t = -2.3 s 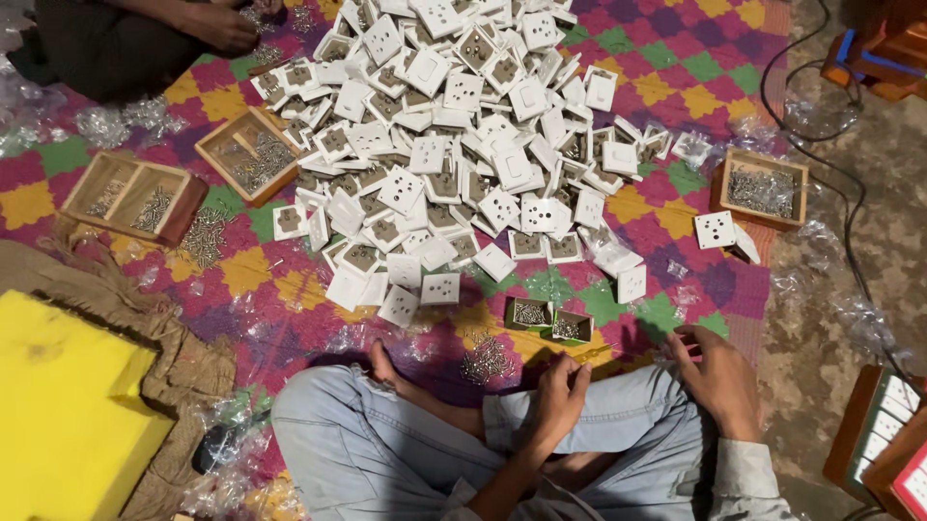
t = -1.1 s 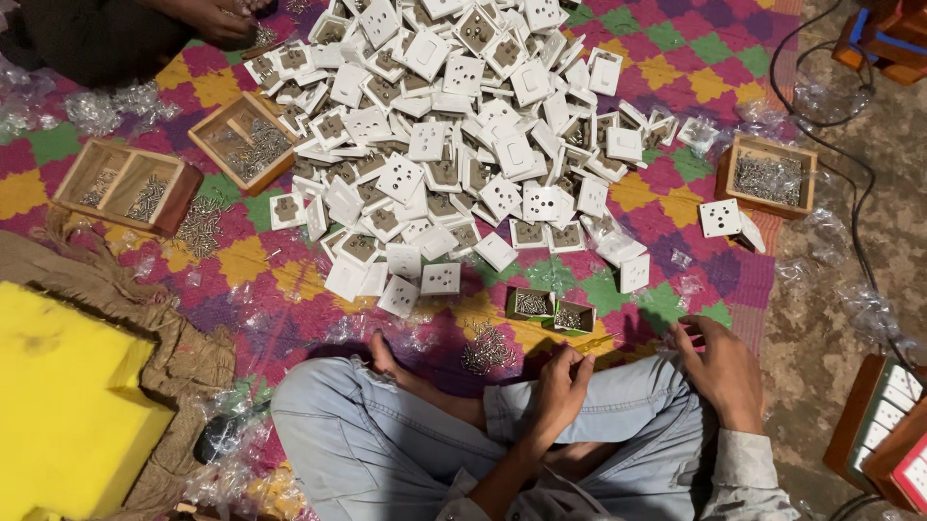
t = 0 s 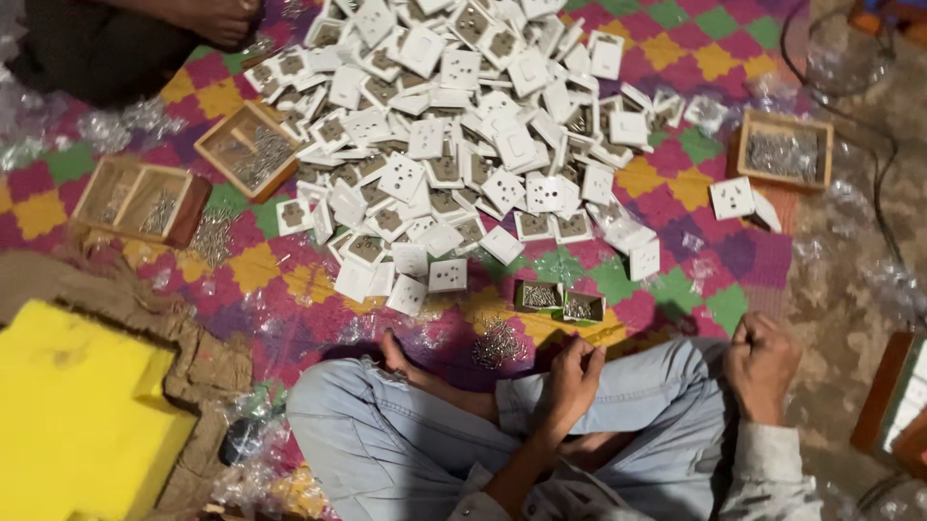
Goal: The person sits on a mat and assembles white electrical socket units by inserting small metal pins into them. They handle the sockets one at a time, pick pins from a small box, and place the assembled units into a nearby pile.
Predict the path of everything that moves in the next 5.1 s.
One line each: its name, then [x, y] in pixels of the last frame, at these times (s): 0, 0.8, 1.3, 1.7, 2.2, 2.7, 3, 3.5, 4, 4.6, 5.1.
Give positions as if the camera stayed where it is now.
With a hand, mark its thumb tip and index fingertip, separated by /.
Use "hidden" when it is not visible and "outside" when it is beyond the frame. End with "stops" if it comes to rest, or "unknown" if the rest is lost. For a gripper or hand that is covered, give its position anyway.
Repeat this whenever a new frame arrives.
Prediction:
orange socket box with red face: [913, 441] outside outside [823, 351] [490, 80] hidden hidden hidden hidden hidden hidden
orange socket box with green face: [888, 391] [888, 391] [888, 391] [888, 391] [888, 391] [888, 391] [888, 391] [888, 391] [908, 390] [883, 350] [573, 102]
left hand: [602, 348]/[591, 353] [574, 355]/[565, 372] [580, 358]/[571, 374] [592, 361]/[587, 368] [599, 354]/[592, 351] [598, 336]/[592, 337] [603, 345]/[596, 344] [599, 348]/[590, 352] [604, 353]/[591, 358] [608, 353]/[595, 358] [608, 351]/[599, 356]
right hand: [748, 340]/[741, 340] [836, 390]/[858, 405] [922, 411]/outside [881, 394]/[816, 366] [510, 130]/[547, 96] outside [443, 273]/[425, 254] [731, 354]/[734, 341] [831, 396]/[919, 391] [841, 348]/[858, 344] [573, 155]/[595, 122]

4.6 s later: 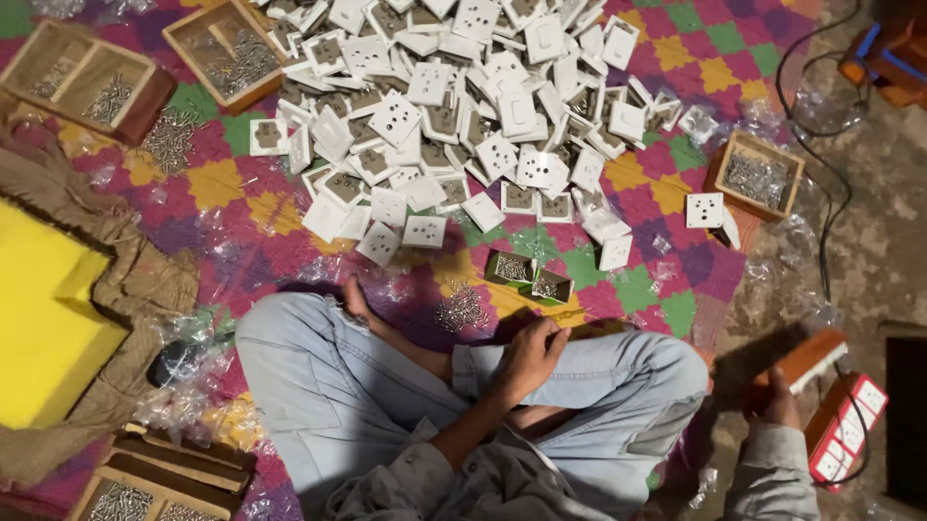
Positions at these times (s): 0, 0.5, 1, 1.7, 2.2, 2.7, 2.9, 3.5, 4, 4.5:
orange socket box with green face: [800, 366] [589, 82] hidden hidden hidden hidden hidden hidden hidden hidden
orange socket box with red face: [844, 428] [844, 428] [844, 428] [844, 428] [828, 439] [815, 448] [808, 413] [583, 71] hidden hidden
left hand: [569, 332]/[556, 335] [569, 330]/[559, 334] [569, 321]/[559, 325] [542, 335]/[541, 337] [527, 324]/[518, 337] [526, 325]/[517, 338] [531, 328]/[521, 342] [554, 328]/[543, 334] [558, 324]/[552, 326] [547, 306]/[548, 311]
right hand: [768, 359]/[781, 358] [578, 134]/[603, 107] outside [713, 358]/[717, 352] unknown

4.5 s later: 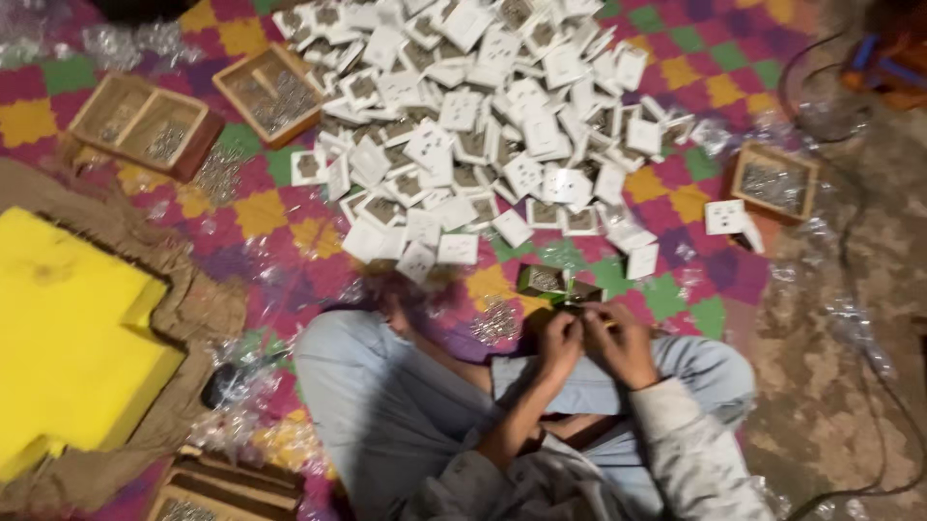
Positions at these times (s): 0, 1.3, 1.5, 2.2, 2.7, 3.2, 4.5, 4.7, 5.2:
left hand: [581, 319]/[582, 324] [524, 312]/[525, 320] [527, 317]/[526, 322] [516, 316]/[524, 331] [511, 316]/[520, 340] [510, 330]/[516, 347] [507, 318]/[517, 335] [501, 314]/[518, 334] [507, 305]/[528, 320]
right hand: [583, 319]/[581, 306] [528, 317]/[524, 313] [530, 314]/[525, 315] [531, 328]/[528, 326] [543, 325]/[542, 323] [597, 304]/[597, 299] [524, 327]/[520, 319] [526, 328]/[520, 321] [547, 285]/[549, 279]

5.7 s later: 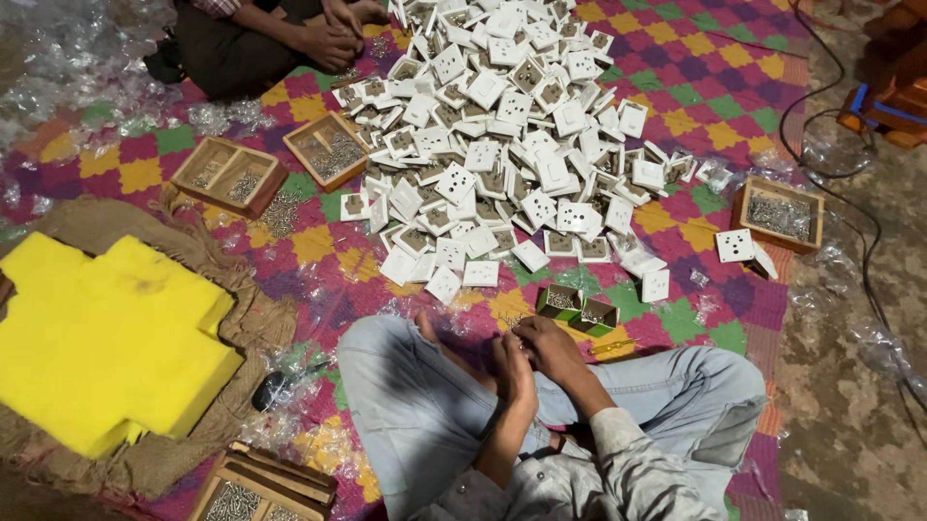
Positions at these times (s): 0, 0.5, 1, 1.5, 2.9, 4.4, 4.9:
left hand: [507, 332]/[519, 335] [509, 334]/[519, 339] [523, 333]/[525, 335] [560, 344]/[555, 339] [536, 337]/[548, 361] [537, 356]/[541, 370] [542, 345]/[549, 356]
right hand: [524, 346]/[514, 329] [525, 344]/[522, 336] [542, 329]/[547, 322] [561, 329]/[560, 334] [551, 344]/[548, 335] [619, 324]/[623, 321] [581, 331]/[581, 322]

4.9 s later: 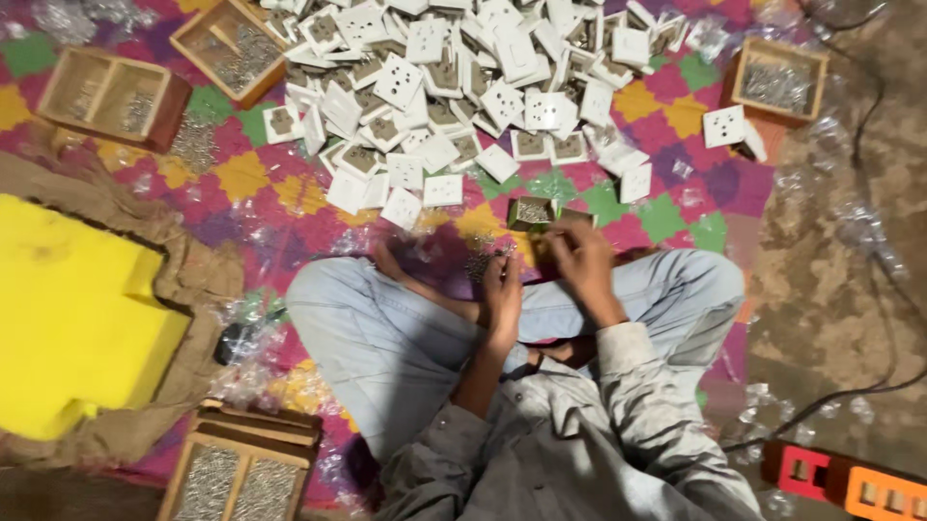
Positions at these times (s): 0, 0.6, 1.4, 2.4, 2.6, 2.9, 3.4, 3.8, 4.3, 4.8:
left hand: [513, 257]/[520, 267] [501, 248]/[519, 271] [512, 239]/[535, 266] [489, 246]/[499, 259] [520, 252]/[517, 257] [508, 250]/[505, 257] [507, 249]/[496, 245] [524, 245]/[525, 238] [520, 246]/[513, 236] [518, 251]/[514, 248]
right hand: [552, 239]/[552, 230] [523, 251]/[523, 248] [530, 197]/[534, 188] [495, 258]/[499, 251] [506, 251]/[509, 249] [499, 256]/[504, 254] [510, 259]/[519, 256] [530, 255]/[536, 249] [526, 253]/[527, 248] [523, 241]/[519, 244]

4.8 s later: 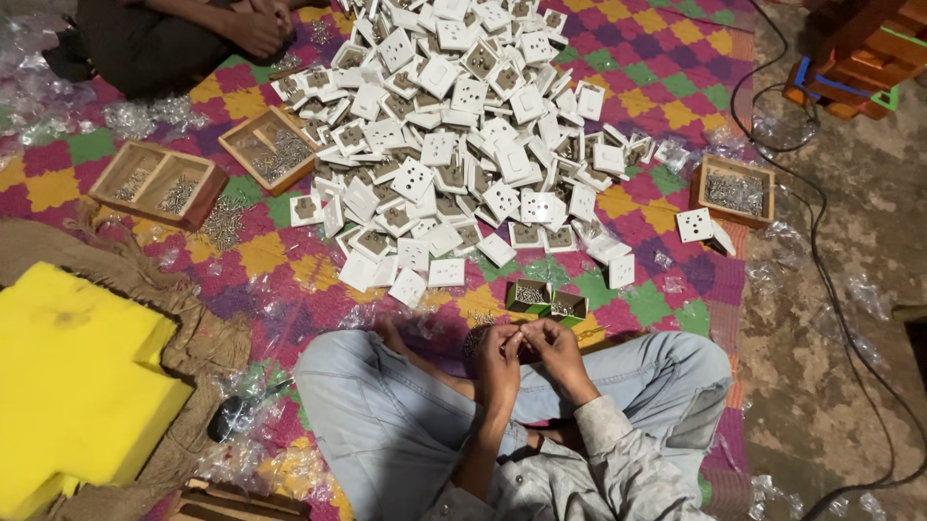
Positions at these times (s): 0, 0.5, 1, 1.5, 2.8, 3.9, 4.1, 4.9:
left hand: [518, 334]/[514, 331] [520, 335]/[514, 335] [518, 338]/[513, 346] [507, 333]/[519, 357] [502, 333]/[519, 347] stops

